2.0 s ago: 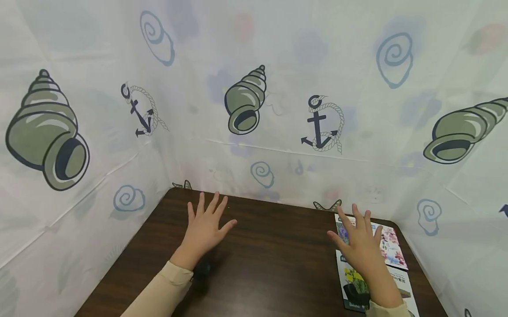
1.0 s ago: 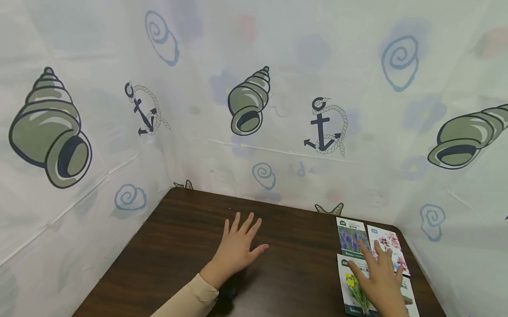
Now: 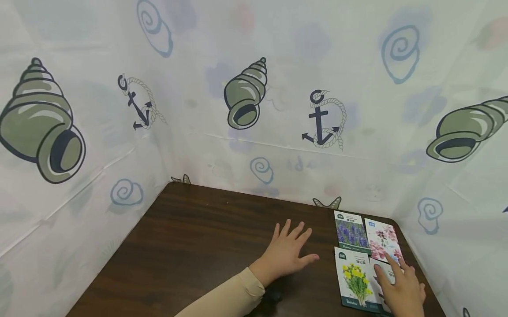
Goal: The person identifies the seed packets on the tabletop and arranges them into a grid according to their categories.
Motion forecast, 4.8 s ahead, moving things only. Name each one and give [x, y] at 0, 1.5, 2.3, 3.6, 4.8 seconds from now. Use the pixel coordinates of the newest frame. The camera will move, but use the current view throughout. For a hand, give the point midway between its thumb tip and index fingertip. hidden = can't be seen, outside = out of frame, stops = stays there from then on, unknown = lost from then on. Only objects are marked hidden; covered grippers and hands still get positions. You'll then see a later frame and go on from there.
yellow flower seed packet: [356, 280] [358, 278] [335, 274] [318, 261] [278, 228]
left hand: [309, 242] [347, 286] [334, 277] [318, 261] [278, 228]
right hand: [374, 259] [376, 272] [372, 271] stops

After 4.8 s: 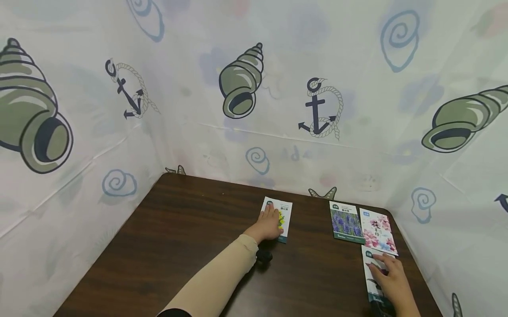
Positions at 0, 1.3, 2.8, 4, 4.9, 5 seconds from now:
yellow flower seed packet: [274, 219] [245, 202] stops
magenta flower seed packet: [382, 277] [380, 277] [373, 277] [335, 279] [322, 278] [322, 278]
left hand: [274, 219] [245, 201] stops
right hand: [363, 258] [361, 259] [356, 260] [318, 265] [304, 267] [303, 267]

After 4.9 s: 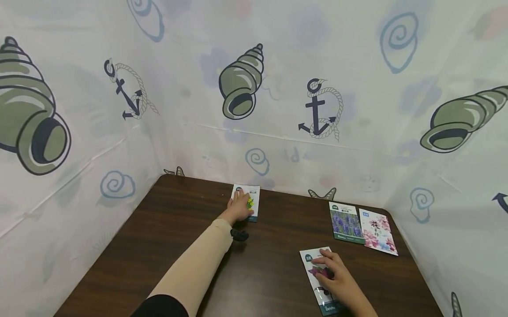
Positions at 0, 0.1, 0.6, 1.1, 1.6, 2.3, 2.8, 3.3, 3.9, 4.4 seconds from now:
magenta flower seed packet: [324, 279] [323, 279] [320, 279] [314, 275] [305, 264] [296, 247] [288, 232] [286, 222] [285, 214] [285, 216]
right hand: [305, 268] [305, 269] [301, 269] [295, 264] [287, 255] [279, 238] [274, 225] [272, 214] [271, 207] [271, 210]

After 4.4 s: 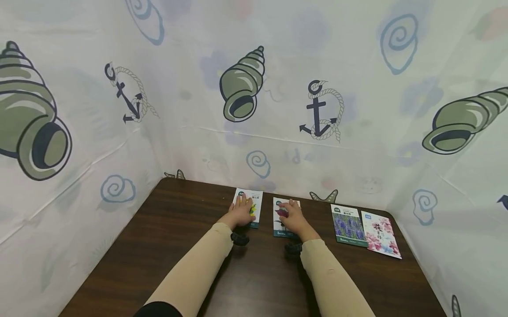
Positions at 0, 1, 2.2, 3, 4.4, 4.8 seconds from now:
lavender seed packet: [348, 225] [348, 225] [349, 223] [349, 226] [343, 232] [341, 237]
right hand: [273, 211] [281, 199] [325, 207] [330, 220] [324, 228] [321, 234]

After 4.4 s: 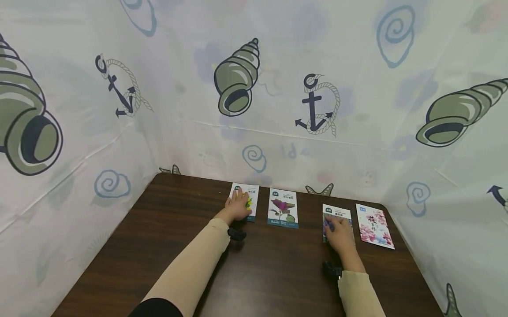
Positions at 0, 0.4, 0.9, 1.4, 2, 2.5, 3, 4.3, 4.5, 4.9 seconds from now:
lavender seed packet: [338, 225] [336, 231] [332, 237] [328, 244] [324, 247] [317, 252] [303, 258] [249, 259] [245, 260] [241, 257]
right hand: [319, 222] [317, 228] [313, 235] [313, 242] [308, 245] [300, 251] [285, 257] [232, 259] [232, 263] [238, 263]

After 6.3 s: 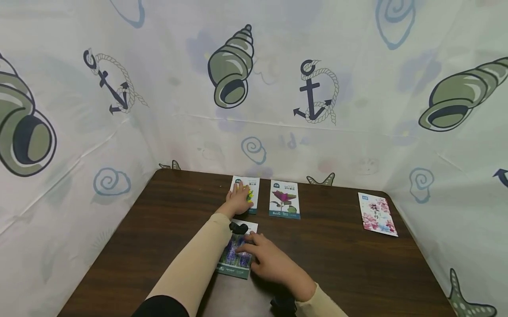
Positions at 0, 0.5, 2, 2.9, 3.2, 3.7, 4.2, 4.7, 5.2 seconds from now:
right hand: [239, 254] [254, 242] [305, 216] [342, 206] [350, 203] [364, 209] [363, 214] [362, 215] [358, 218]

